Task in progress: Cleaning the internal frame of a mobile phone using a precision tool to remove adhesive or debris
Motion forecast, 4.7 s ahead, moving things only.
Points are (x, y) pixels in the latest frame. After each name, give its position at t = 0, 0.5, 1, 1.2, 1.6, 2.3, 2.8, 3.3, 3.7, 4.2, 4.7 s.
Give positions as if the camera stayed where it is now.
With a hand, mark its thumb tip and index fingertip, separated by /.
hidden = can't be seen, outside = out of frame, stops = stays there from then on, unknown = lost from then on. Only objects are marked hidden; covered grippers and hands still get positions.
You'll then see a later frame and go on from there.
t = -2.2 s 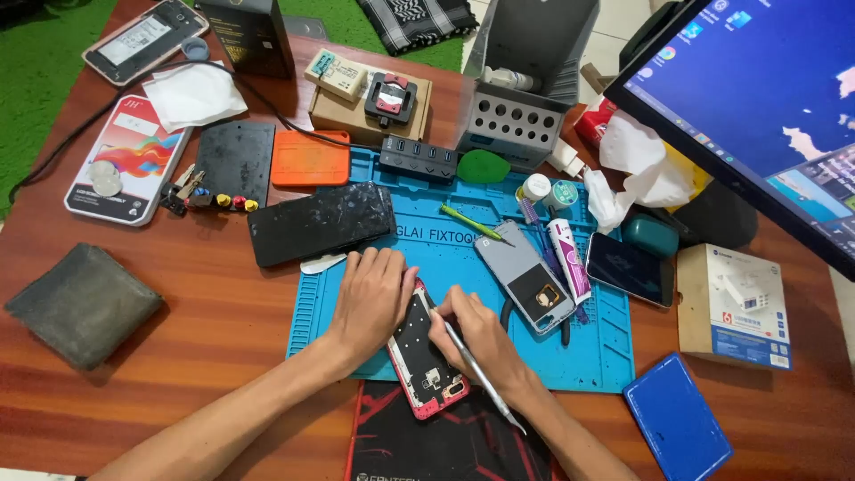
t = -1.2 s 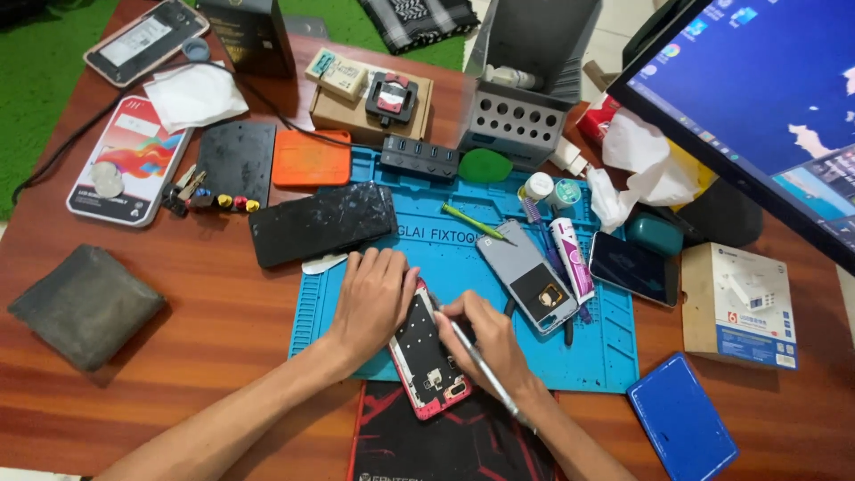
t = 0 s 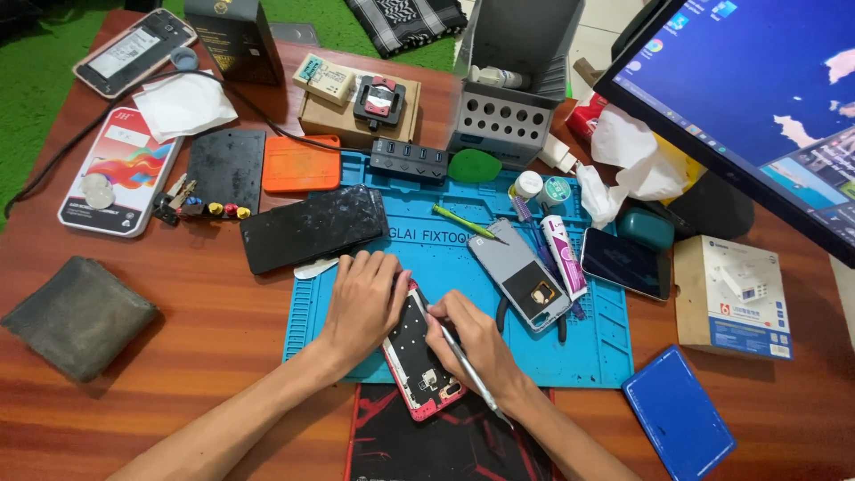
silver precision knife: (466, 365) (470, 362) (470, 354) (471, 355) (468, 353) (467, 360) (466, 359) (482, 380) (494, 376) (479, 350) (469, 358)
right hand: (428, 320)/(432, 324) (429, 321)/(437, 322) (424, 312)/(430, 311) (424, 310)/(431, 310) (424, 310)/(431, 311) (424, 318)/(429, 318) (423, 317)/(430, 315) (459, 352)/(472, 349) (471, 344)/(481, 336) (429, 312)/(439, 310) (426, 314)/(436, 316)

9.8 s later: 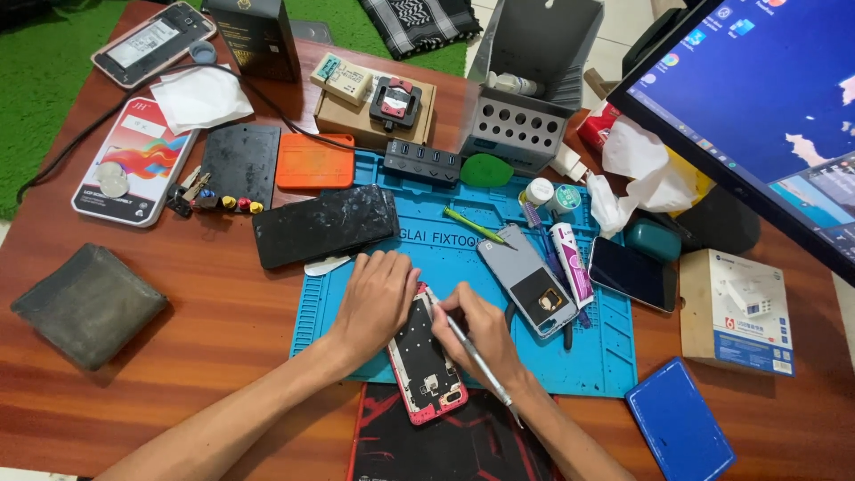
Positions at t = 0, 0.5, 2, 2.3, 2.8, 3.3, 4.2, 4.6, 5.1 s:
red phone frame: (421, 353) (421, 352) (421, 353) (420, 352) (421, 355) (397, 359) (385, 316) (384, 306) (385, 307)
silver precision knife: (476, 358) (472, 360) (498, 348) (498, 352) (485, 370) (501, 367) (501, 354) (496, 367) (489, 364)
left hand: (422, 271)/(405, 285) (421, 273)/(406, 285) (432, 289)/(430, 292) (416, 276)/(413, 281) (379, 294)/(397, 260) (424, 298)/(422, 271) (422, 325)/(421, 282) (426, 318)/(424, 275) (433, 311)/(419, 264)
right hand: (435, 307)/(443, 312) (429, 312)/(438, 316) (450, 305)/(454, 315) (465, 313)/(465, 326) (453, 317)/(461, 333) (467, 316)/(449, 334) (463, 315)/(465, 313) (457, 324)/(468, 323) (452, 324)/(461, 325)

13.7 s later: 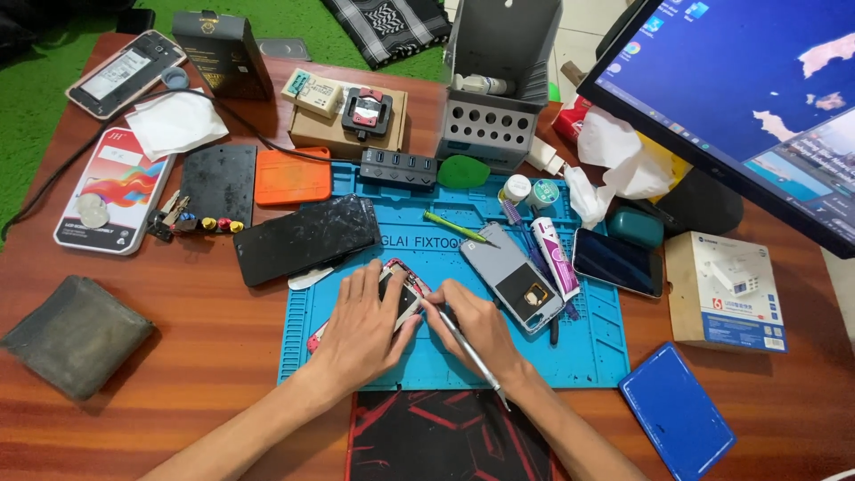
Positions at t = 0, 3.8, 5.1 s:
red phone frame: (370, 314) (384, 326) (429, 315)
silver precision knife: (469, 351) (484, 357) (533, 377)
left hand: (416, 320)/(405, 277) (375, 451)/(359, 451) (462, 343)/(436, 290)
right hand: (424, 302)/(431, 308) (449, 318)/(458, 319) (498, 334)/(505, 335)

